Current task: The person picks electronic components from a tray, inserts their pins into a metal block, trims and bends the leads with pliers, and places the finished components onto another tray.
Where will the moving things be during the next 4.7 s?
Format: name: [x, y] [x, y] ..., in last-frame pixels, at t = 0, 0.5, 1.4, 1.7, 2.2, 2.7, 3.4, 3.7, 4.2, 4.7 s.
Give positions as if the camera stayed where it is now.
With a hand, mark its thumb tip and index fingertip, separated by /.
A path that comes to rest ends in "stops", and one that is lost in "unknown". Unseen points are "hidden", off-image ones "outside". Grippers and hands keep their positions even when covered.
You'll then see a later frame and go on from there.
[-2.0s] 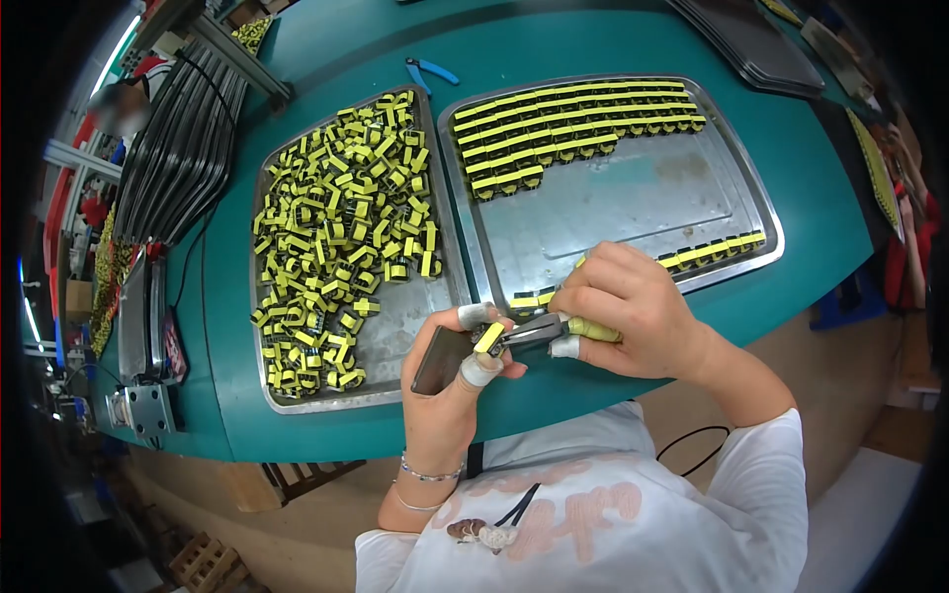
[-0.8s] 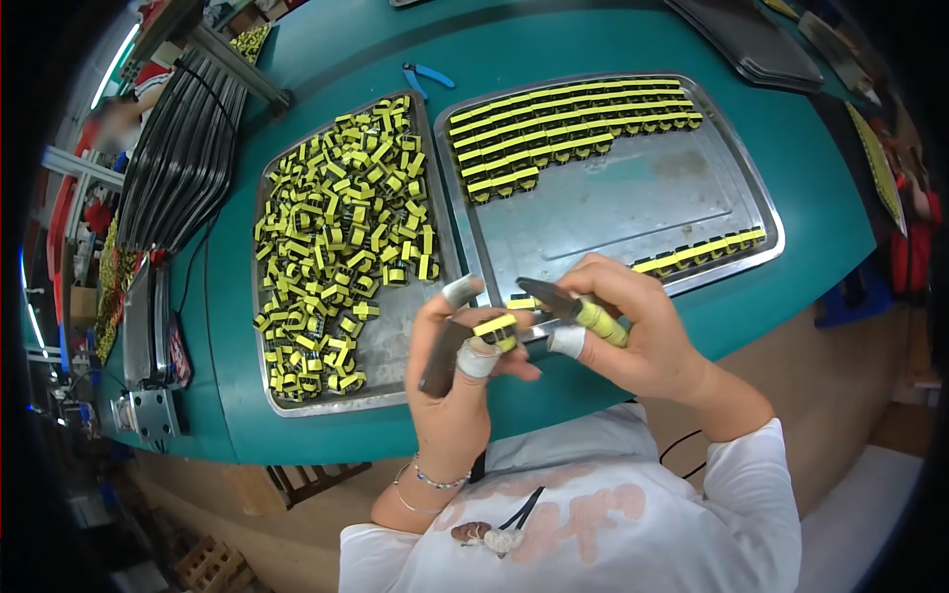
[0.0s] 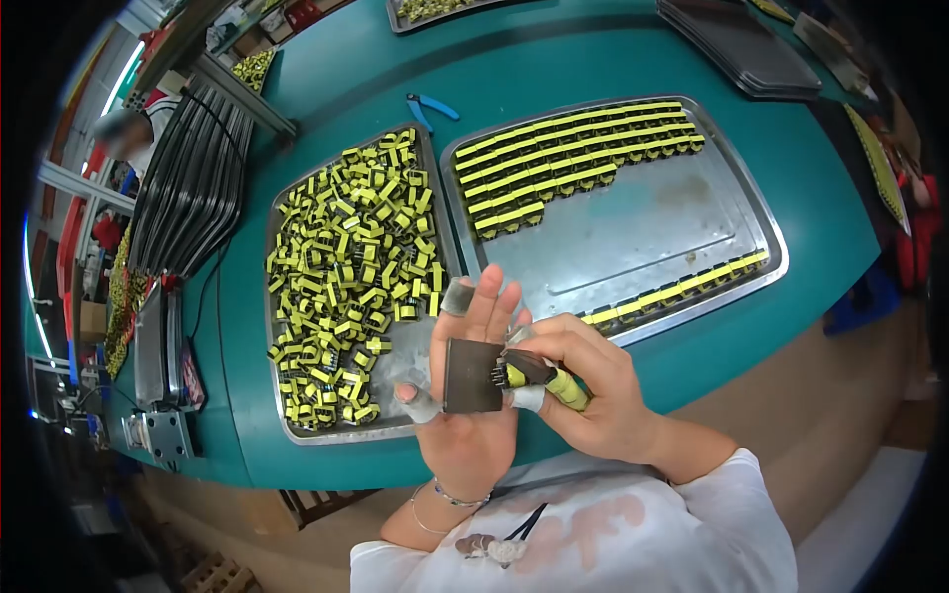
pliers with yellow-taped handles: [549, 378] [555, 384] [523, 462] [599, 384] [551, 206] [560, 200] [560, 346] [555, 359] [566, 362] [568, 364]
dark flat metal block: [473, 375] [483, 388] [508, 400] [403, 387] [420, 371] [386, 383] [442, 382] [449, 387] [453, 393] [460, 407]
yellow and black component: [513, 375] [515, 381] [532, 391] [572, 362] [565, 218] [559, 214] [552, 208] stops
yellow and black component: hidden hidden hidden hidden [420, 352] [421, 355] [485, 363] [495, 370] [500, 376] [500, 376]
left hand: [377, 390]/[463, 278] [389, 411]/[465, 283] [491, 395]/[530, 333] [411, 359]/[390, 325] [416, 380]/[411, 338] [419, 367]/[403, 334] [483, 375]/[477, 330] [490, 380]/[488, 340] [501, 391]/[494, 348] [521, 392]/[489, 357]
right hand: [529, 392]/[518, 352] [527, 398]/[520, 364] [533, 436]/[514, 428] [584, 362]/[567, 338] [564, 210]/[557, 195] [568, 210]/[565, 193] [572, 362]/[564, 337] [569, 365]/[565, 349] [579, 369]/[576, 348] [578, 371]/[583, 357]

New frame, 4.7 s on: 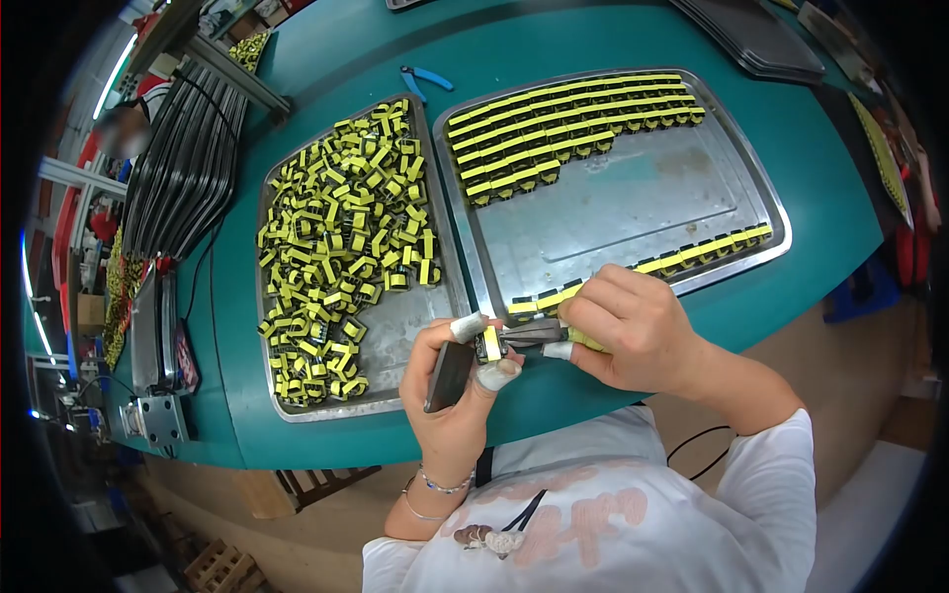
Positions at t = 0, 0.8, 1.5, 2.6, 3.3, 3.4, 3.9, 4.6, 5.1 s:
pliers with yellow-taped handles: [564, 332] [567, 336] [570, 329] [517, 372] [617, 360] [646, 316] [600, 155] [565, 164] [591, 227]
dark flat metal block: [448, 375] [450, 372] [432, 359] [467, 363] [298, 399] [279, 397] [316, 390] [398, 382] [392, 370]
yellow and black component: [491, 342] [487, 339] [529, 349] [499, 367] [583, 345] [610, 301] [594, 165] [568, 172] [570, 165]
left hand: [512, 360]/[479, 323] [504, 355]/[468, 315] [369, 358]/[426, 298] [403, 407]/[455, 264] [295, 363]/[279, 344] [279, 376]/[260, 362] [314, 374]/[294, 355] [405, 352]/[376, 321] [396, 347]/[391, 309]
right hand: [574, 340]/[580, 324] [571, 348]/[579, 323] [535, 373]/[525, 332] [519, 388]/[482, 351] [602, 342]/[577, 320] [630, 314]/[609, 280] [606, 169]/[601, 143] [577, 168]/[573, 152] [568, 250]/[582, 219]

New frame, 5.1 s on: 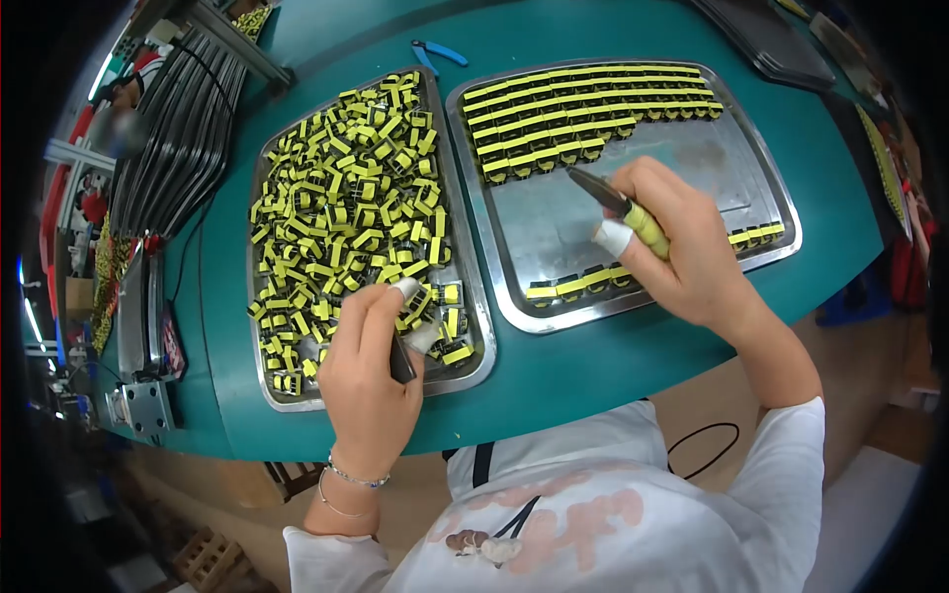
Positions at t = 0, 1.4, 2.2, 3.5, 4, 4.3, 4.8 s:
pliers with yellow-taped handles: [626, 211] [602, 291] [593, 323] [591, 320] [612, 308] [593, 328] [568, 364]
dark flat metal block: [400, 357] [464, 329] [473, 352] [465, 361] [460, 361] [486, 361] [464, 372]
yellow and black component: [414, 310] [525, 303] [537, 338] [515, 334] [518, 340] [553, 351] [515, 362]
left hand: [404, 332]/[402, 290] [519, 314]/[515, 271] [532, 356]/[523, 302] [543, 355]/[498, 307] [530, 357]/[505, 304] [545, 359]/[520, 303] [339, 402]/[441, 248]
right hand: [602, 233]/[616, 201] [613, 306]/[599, 275] [618, 322]/[602, 301] [598, 333]/[594, 305] [598, 336]/[596, 300] [567, 373]/[544, 329] [538, 380]/[507, 332]

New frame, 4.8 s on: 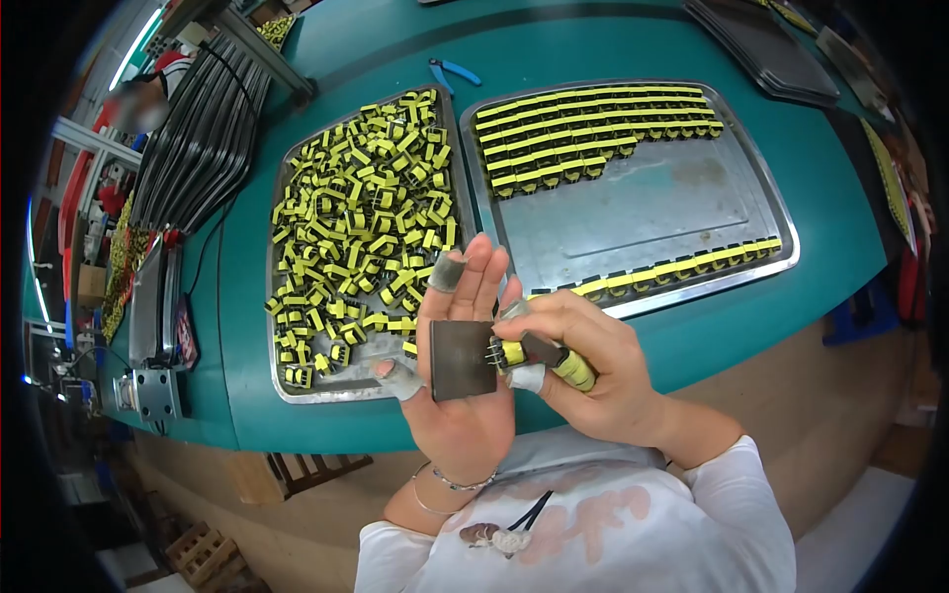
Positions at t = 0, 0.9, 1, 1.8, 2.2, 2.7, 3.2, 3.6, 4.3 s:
pliers with yellow-taped handles: [559, 360] [533, 378] [536, 390] [654, 203] [616, 153] [608, 245] [562, 330] [571, 324] [573, 326]
dark flat metal block: [463, 359] [481, 355] [480, 361] [395, 376] [378, 368] [408, 342] [449, 357] [447, 356] [456, 365]
yellow and black component: [509, 353] [502, 365] [503, 372] [626, 200] [618, 165] stops
yellow and black component: hidden hidden hidden [414, 351] [402, 341] [458, 324] [498, 339] [494, 330] [501, 332]
left hand: [350, 376]/[448, 251] [402, 366]/[487, 252] [390, 365]/[500, 259] [411, 373]/[402, 340] [397, 352]/[381, 321] [426, 326]/[455, 286] [484, 345]/[500, 307] [491, 343]/[491, 303] [510, 349]/[483, 310]
right hand: [532, 375]/[504, 327] [528, 391]/[503, 353] [535, 387]/[504, 357] [648, 219]/[641, 186] [625, 163]/[621, 145] [601, 269]/[596, 236] [579, 339]/[569, 317] [575, 342]/[577, 309] [583, 338]/[581, 318]

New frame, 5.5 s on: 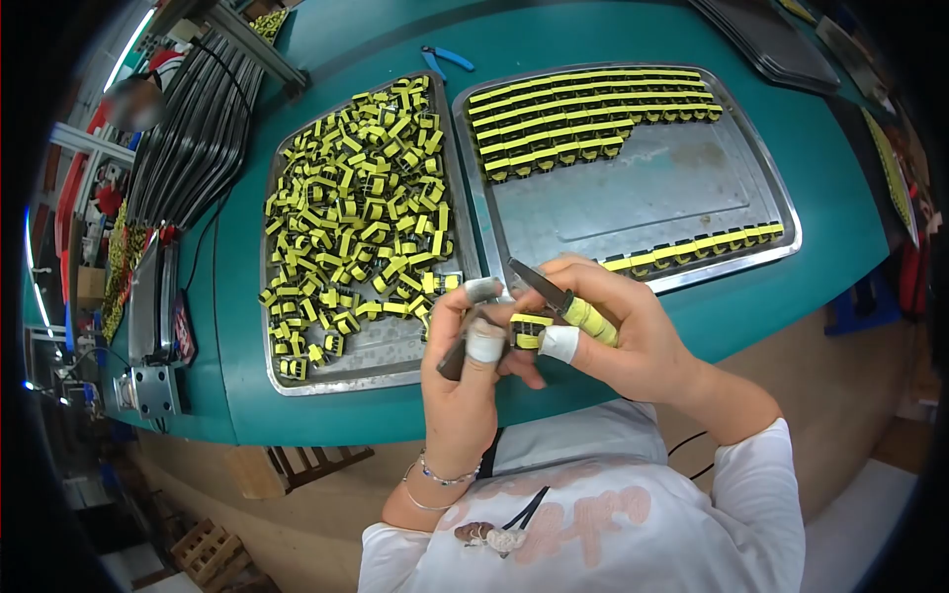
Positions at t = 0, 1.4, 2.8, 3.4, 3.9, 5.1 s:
pliers with yellow-taped handles: [568, 305] [525, 363] [666, 111] [660, 112] [569, 307] [568, 318]
dark flat metal block: [458, 350] [470, 353] [359, 346] [364, 372] [423, 338] [444, 355]
yellow and black component: [528, 331] [499, 357] [661, 124] [656, 125] [640, 128] [640, 128]
yellow and black component: hidden hidden [379, 318] [402, 347] [474, 314] [491, 331]
left hand: [479, 324]/[488, 287] [405, 408]/[449, 242] [388, 326]/[367, 303] [400, 355]/[388, 321] [459, 330]/[466, 282] [502, 351]/[480, 304]
right hand: [545, 348]/[525, 303] [522, 369]/[496, 344] [671, 129]/[670, 105] [659, 123]/[666, 107] [578, 328]/[565, 297] [578, 334]/[573, 307]

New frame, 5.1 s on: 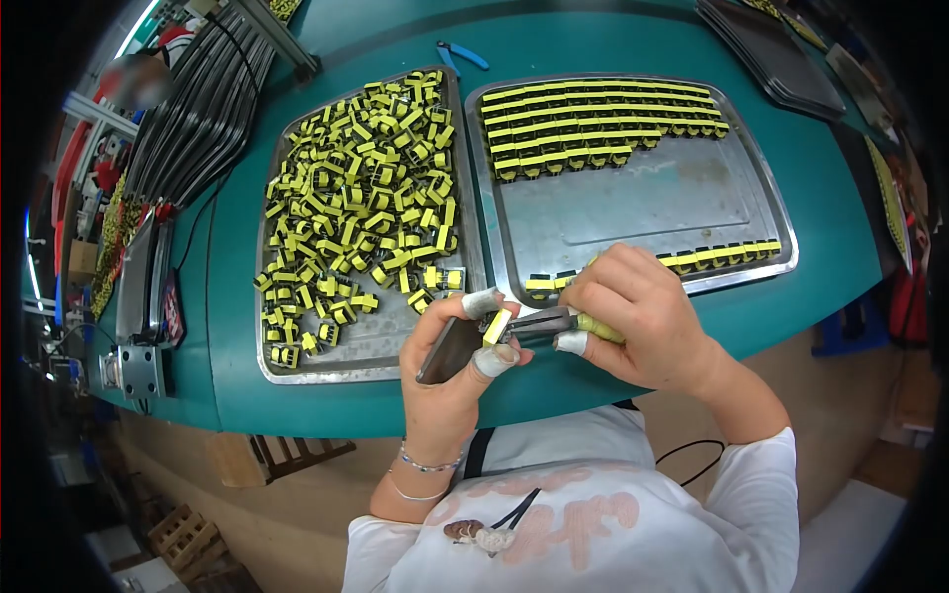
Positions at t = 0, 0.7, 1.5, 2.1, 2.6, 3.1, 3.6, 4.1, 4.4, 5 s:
pliers with yellow-taped handles: [572, 320] [579, 319] [582, 314] [559, 344] [541, 368] [541, 362] [538, 356] [527, 371] [531, 410] [612, 409]
dark flat metal block: [448, 350] [453, 355] [464, 355] [453, 352] [465, 373] [478, 368] [490, 376] [492, 363] [505, 362] [393, 384]
yellow and black component: [497, 328] [497, 322] [519, 336] [507, 344] [493, 364] [500, 362] [501, 370] [507, 371] hidden hidden
left hand: [508, 348]/[487, 300] [520, 338]/[489, 297] [503, 331]/[496, 274] [331, 367]/[439, 241] [378, 417]/[439, 246] [415, 400]/[461, 250] [435, 419]/[473, 259] [421, 377]/[495, 258] [443, 362]/[511, 283] [403, 348]/[413, 288]
right hand: [580, 337]/[578, 309] [582, 337]/[582, 312] [559, 350]/[541, 306] [532, 366]/[511, 324] [520, 377]/[501, 350] [526, 376]/[505, 342] [532, 383]/[506, 352] [532, 385]/[509, 351] [547, 402]/[532, 388] [612, 400]/[628, 388]

